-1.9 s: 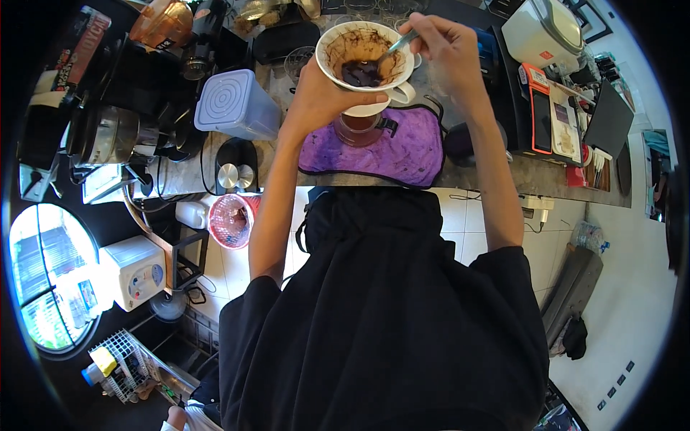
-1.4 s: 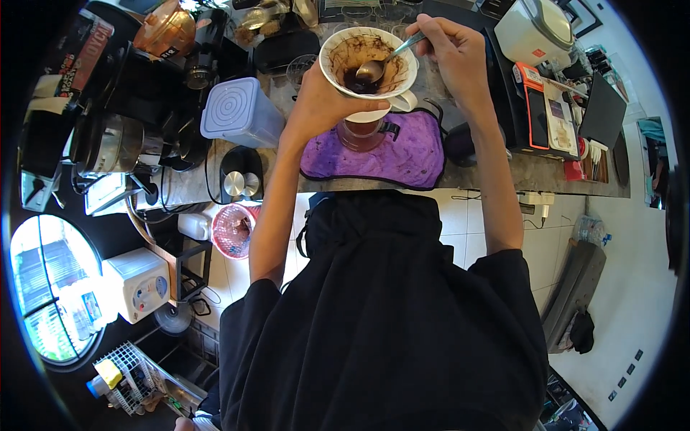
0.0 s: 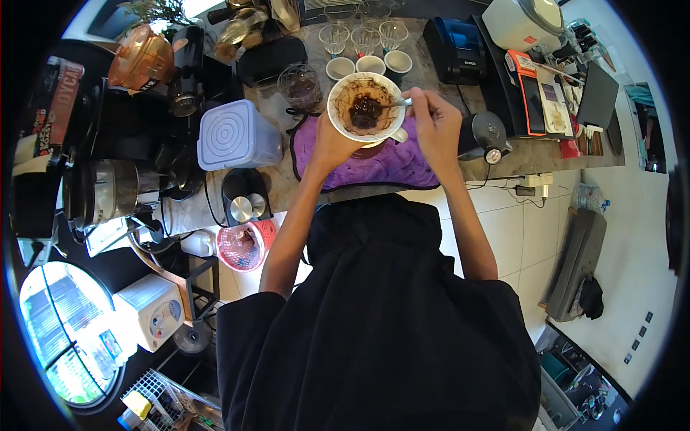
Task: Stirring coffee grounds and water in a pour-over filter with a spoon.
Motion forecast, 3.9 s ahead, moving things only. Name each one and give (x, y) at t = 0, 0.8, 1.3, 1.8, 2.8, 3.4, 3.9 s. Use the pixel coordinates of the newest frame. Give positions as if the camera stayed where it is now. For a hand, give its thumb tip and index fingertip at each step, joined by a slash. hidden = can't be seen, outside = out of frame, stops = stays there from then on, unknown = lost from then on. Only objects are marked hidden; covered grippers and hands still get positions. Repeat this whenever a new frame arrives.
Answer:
white pour-over dripper with paper filter: (365, 108) (370, 111) (373, 117) stops
left hand: (381, 134)/(360, 94) (379, 135)/(365, 100) (383, 138)/(369, 108) stops
right hand: (413, 92)/(404, 99) (423, 96)/(410, 102) (420, 106)/(407, 111) (419, 105)/(407, 111) (428, 104)/(414, 110) (422, 107)/(409, 113) (428, 103)/(414, 111)

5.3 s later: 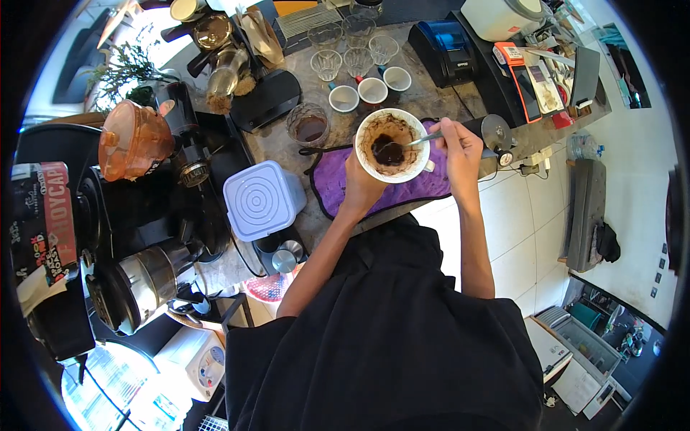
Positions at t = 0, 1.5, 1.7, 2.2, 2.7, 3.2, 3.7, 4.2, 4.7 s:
right hand: (442, 120)/(429, 130) (437, 129)/(425, 136) (447, 126)/(433, 132) (441, 127)/(428, 133) (446, 123)/(432, 131) (435, 117)/(424, 128) (435, 124)/(425, 130) (450, 131)/(437, 136) (456, 126)/(440, 133)

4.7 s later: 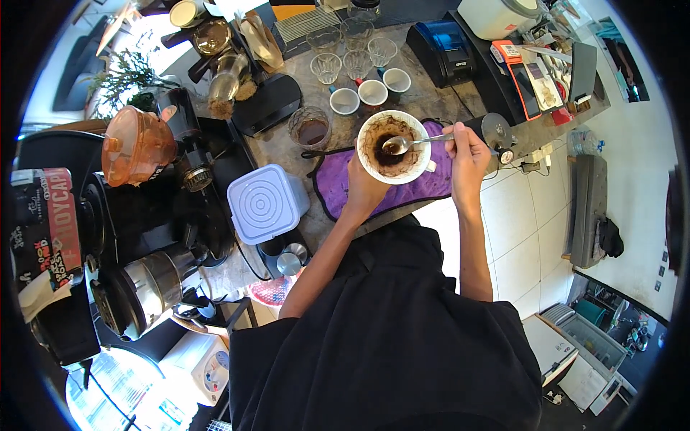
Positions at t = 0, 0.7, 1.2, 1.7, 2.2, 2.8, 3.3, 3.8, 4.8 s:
white pour-over dripper with paper filter: (394, 148) (393, 147) (392, 147) (394, 147) (393, 147) (383, 146) (377, 138) (385, 126) (384, 136)
metal spoon: (419, 141) (421, 143) (417, 147) (418, 138) (421, 139) (404, 129) (401, 124) (404, 113) (408, 125)
left hand: (402, 162)/(385, 136) (401, 164)/(386, 136) (401, 163)/(384, 137) (404, 165)/(383, 135) (403, 164)/(383, 136) (393, 165)/(377, 136) (397, 162)/(368, 122) (410, 158)/(379, 106) (413, 173)/(378, 113)
right hand: (456, 125)/(440, 133) (458, 131)/(441, 136) (451, 128)/(435, 136) (445, 127)/(434, 130) (460, 124)/(444, 129) (420, 101)/(412, 116) (406, 95)/(400, 106) (402, 87)/(401, 93) (413, 100)/(406, 106)

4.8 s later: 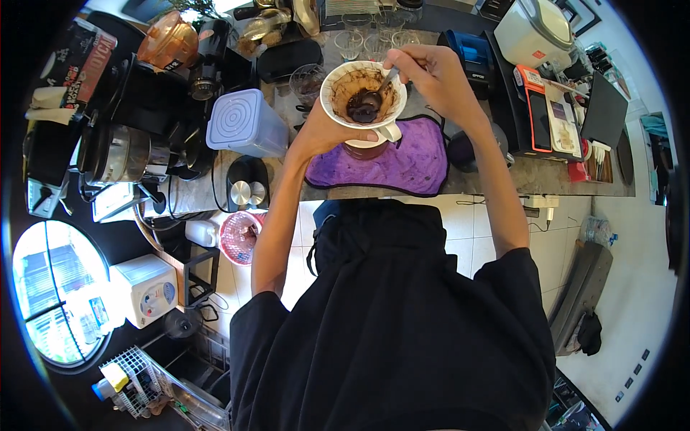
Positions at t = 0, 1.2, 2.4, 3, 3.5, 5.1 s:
metal spoon: (383, 86) (392, 93) (391, 83) (393, 73) (396, 78) (394, 92)
right hand: (389, 60)/(388, 72) (407, 70)/(398, 82) (408, 61)/(401, 69) (419, 47)/(407, 57) (426, 49)/(412, 61) (410, 69)/(401, 79)

